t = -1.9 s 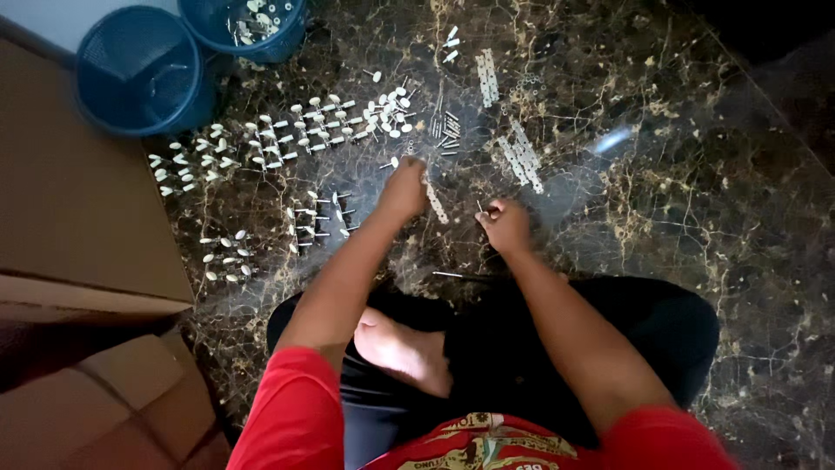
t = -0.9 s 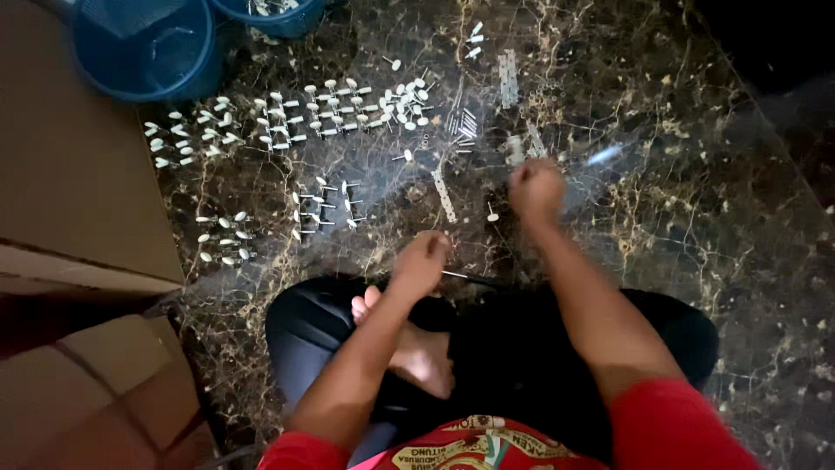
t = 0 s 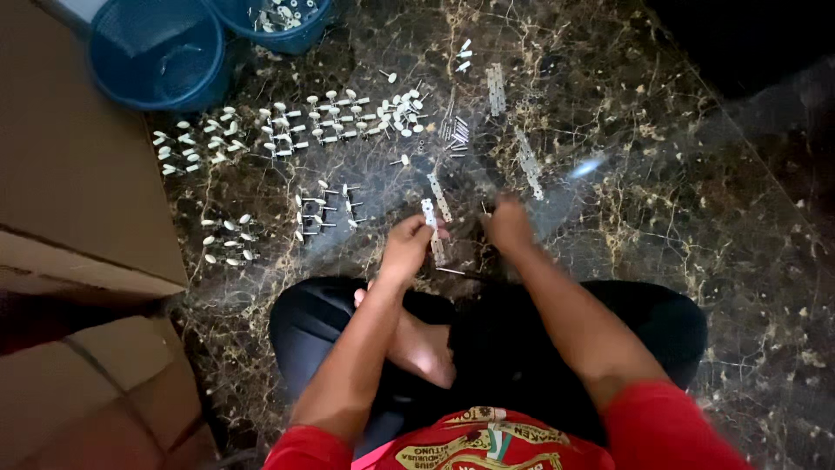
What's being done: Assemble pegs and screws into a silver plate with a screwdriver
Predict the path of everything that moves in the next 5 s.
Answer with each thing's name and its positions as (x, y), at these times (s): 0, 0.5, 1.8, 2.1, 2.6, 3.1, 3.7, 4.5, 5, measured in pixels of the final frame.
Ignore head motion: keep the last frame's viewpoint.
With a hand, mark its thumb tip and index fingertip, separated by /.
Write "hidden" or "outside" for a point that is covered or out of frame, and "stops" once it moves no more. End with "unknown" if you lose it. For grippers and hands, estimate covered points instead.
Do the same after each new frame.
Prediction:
silver tuner plate: (433, 231) (430, 219) (421, 219) (435, 224) (457, 226) (458, 229) (455, 231) (457, 235) (468, 239)
white-knobbed tuning peg: (487, 211) (477, 201) (473, 244) (478, 236) (478, 239) (473, 240) (469, 244) (470, 246) (484, 231)
left hand: (431, 229)/(443, 228) (421, 210)/(437, 215) (424, 225)/(440, 238) (433, 232)/(446, 249) (456, 242)/(471, 256) (455, 243)/(472, 253) (453, 247)/(465, 260) (457, 250)/(460, 264) (464, 262)/(472, 235)
right hand: (482, 217)/(495, 202) (478, 206)/(476, 195) (471, 249)/(478, 226) (477, 240)/(481, 232) (476, 241)/(480, 232) (470, 244)/(474, 231) (462, 247)/(465, 240) (462, 245)/(464, 241) (475, 230)/(480, 227)

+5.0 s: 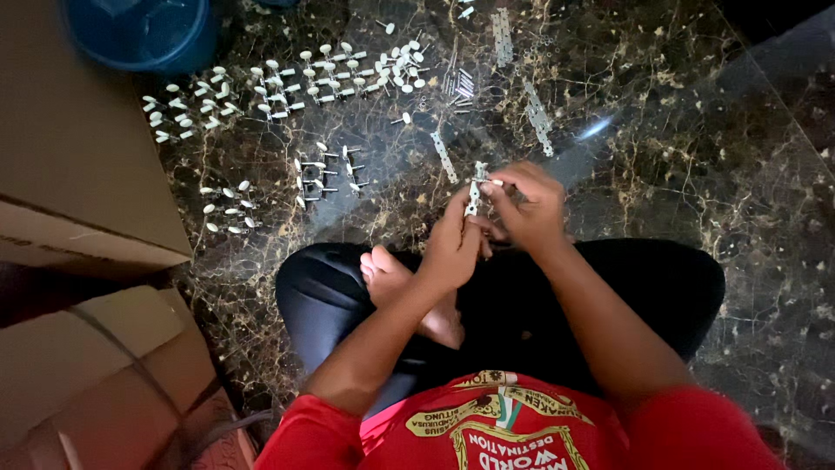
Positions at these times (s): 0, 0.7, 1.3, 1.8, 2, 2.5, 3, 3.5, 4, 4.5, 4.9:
silver tuner plate: (475, 193) (464, 198) (462, 199) stops
white-knobbed tuning peg: (492, 183) (480, 195) (476, 197) (480, 198) (481, 195) (474, 192) (473, 196) stops
left hand: (472, 217)/(479, 189) (463, 205)/(479, 223) (460, 206)/(476, 220) (466, 211)/(477, 227) (458, 204)/(473, 223) (461, 212)/(470, 225) (463, 211)/(474, 231) (458, 206)/(472, 228) stops
right hand: (482, 182)/(487, 179) (472, 193)/(474, 188) (468, 198)/(470, 193) (471, 197)/(473, 193) (473, 191)/(476, 189) (467, 190)/(472, 186) (466, 200)/(466, 182) (471, 198)/(471, 190) stops

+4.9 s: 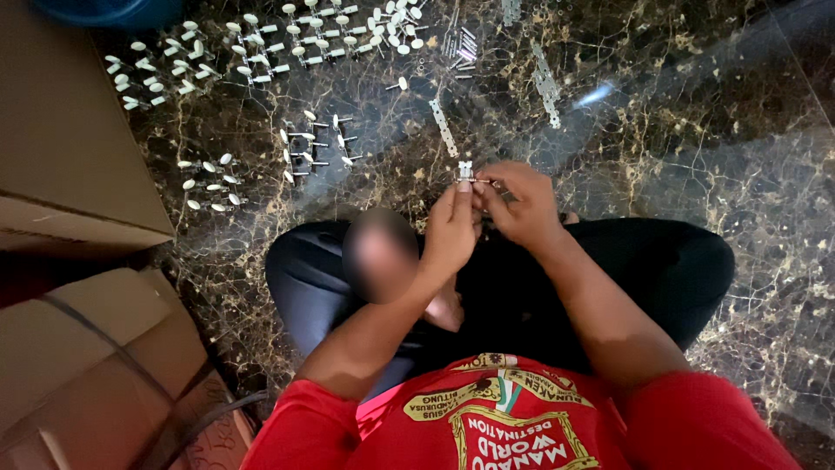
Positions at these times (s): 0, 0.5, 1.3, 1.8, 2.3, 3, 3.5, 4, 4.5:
silver tuner plate: (466, 184) (467, 184) (469, 186) (450, 177) (457, 174) (465, 180) stops
white-knobbed tuning peg: (480, 180) (483, 180) (484, 180) (464, 172) (473, 173) (476, 180) hidden hidden hidden
left hand: (463, 183)/(478, 206) (464, 184)/(480, 207) (466, 185)/(477, 208) (447, 178)/(460, 203) (454, 179)/(464, 206) stops
right hand: (480, 184)/(480, 176) (479, 181)/(481, 173) (479, 183)/(485, 178) (503, 162)/(503, 140) (466, 189)/(466, 186) (475, 196)/(465, 156) (469, 192)/(469, 168) (464, 193)/(471, 179) (476, 198)/(469, 157)

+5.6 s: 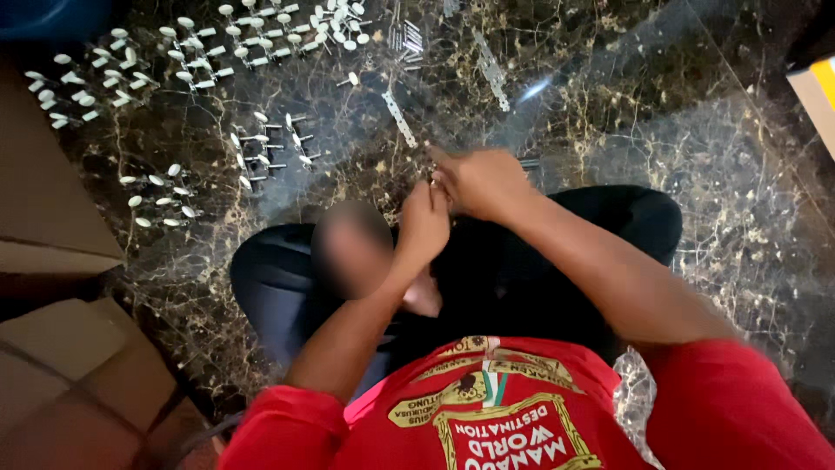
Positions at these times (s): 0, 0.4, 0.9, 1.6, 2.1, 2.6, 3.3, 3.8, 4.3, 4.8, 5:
silver tuner plate: (433, 179) (425, 166) (447, 180) (436, 195) (432, 182) (435, 193) (444, 208) (441, 204) (443, 208) (443, 204) (431, 200)
white-knobbed tuning peg: hidden (442, 159) (461, 173) (447, 169) (449, 169) (445, 190) (451, 210) (450, 208) (447, 203) (445, 198) (444, 196)
black-handled screwdriver: hidden (478, 149) (477, 151) (474, 154) (468, 190) (454, 204) hidden hidden hidden hidden hidden
left hand: (435, 186)/(435, 201) (430, 176)/(447, 190) (441, 187)/(454, 203) (437, 175)/(458, 184) (437, 190)/(450, 181) (431, 198)/(438, 205) (442, 213)/(442, 225) (439, 212)/(441, 225) (439, 216)/(441, 225) (441, 213)/(446, 223) (437, 210)/(447, 217)
right hand: (441, 176)/(431, 151) (470, 167)/(463, 129) (458, 182)/(458, 166) (477, 166)/(459, 140) (467, 192)/(467, 141) (459, 200)/(454, 174) (460, 215)/(472, 222) (459, 215)/(471, 225) (457, 215)/(470, 226) (457, 218)/(469, 225) (458, 222)/(470, 225)

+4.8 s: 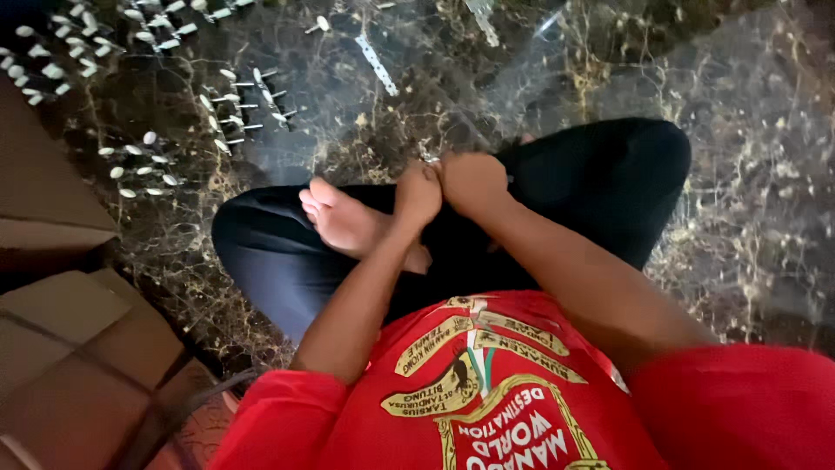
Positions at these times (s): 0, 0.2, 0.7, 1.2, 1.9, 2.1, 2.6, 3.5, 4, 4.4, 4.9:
silver tuner plate: (427, 157) (414, 153) (415, 158) (443, 180) (444, 224) (466, 229) (449, 194) (391, 188) (358, 89) (368, 82) (354, 84)
white-knobbed tuning peg: (428, 150) (427, 148) (427, 149) (454, 193) (477, 238) (495, 238) (467, 196) (458, 164) (429, 117) (415, 92) (413, 94)
black-handled screwdriver: hidden hidden hidden hidden hidden hidden hidden (483, 170) (439, 65) (426, 84) (439, 74)
left hand: (425, 166)/(432, 177) (420, 164)/(432, 170) (415, 151)/(427, 170) (432, 185)/(440, 187) (457, 230)/(454, 265) (462, 232)/(473, 255) (444, 212)/(465, 225) (390, 180)/(409, 178) (349, 71)/(369, 74) (364, 68)/(384, 73) (346, 71)/(365, 70)
right hand: (441, 170)/(455, 177) (441, 174)/(455, 177) (441, 161)/(454, 170) (441, 184)/(462, 158) (442, 242)/(465, 202) (473, 265)/(468, 206) (466, 202)/(466, 191) (454, 163)/(455, 158) (432, 75)/(434, 73) (416, 90)/(420, 89) (436, 74)/(437, 72)

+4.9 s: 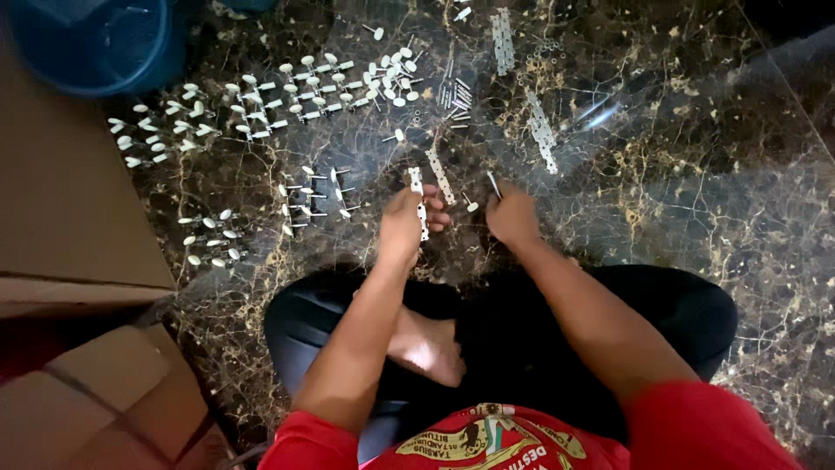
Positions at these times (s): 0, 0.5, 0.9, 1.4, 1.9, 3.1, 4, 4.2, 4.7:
silver tuner plate: (420, 204) (393, 199) (391, 192) (401, 182) (403, 188) (487, 287) (527, 369) (527, 363) (414, 264)
black-handled screwdriver: (497, 192) (499, 201) (499, 216) stops
white-knobbed tuning peg: hidden hidden hidden hidden (460, 90) (504, 288) (534, 361) (535, 361) (422, 233)
left hand: (415, 194)/(432, 192) (383, 192)/(403, 183) (387, 188)/(405, 182) (395, 179)/(414, 174) (398, 183)/(415, 182) (482, 296)/(494, 316) (523, 399)/(529, 398) (522, 374)/(538, 402) (416, 255)/(433, 257)
right hand: (495, 194)/(495, 190) (491, 194)/(503, 194) (413, 89)/(412, 81) (421, 66)/(427, 74) (463, 102)/(455, 86) (497, 291)/(507, 286) (529, 379)/(519, 336) (536, 384)/(521, 336) (576, 208)/(563, 193)

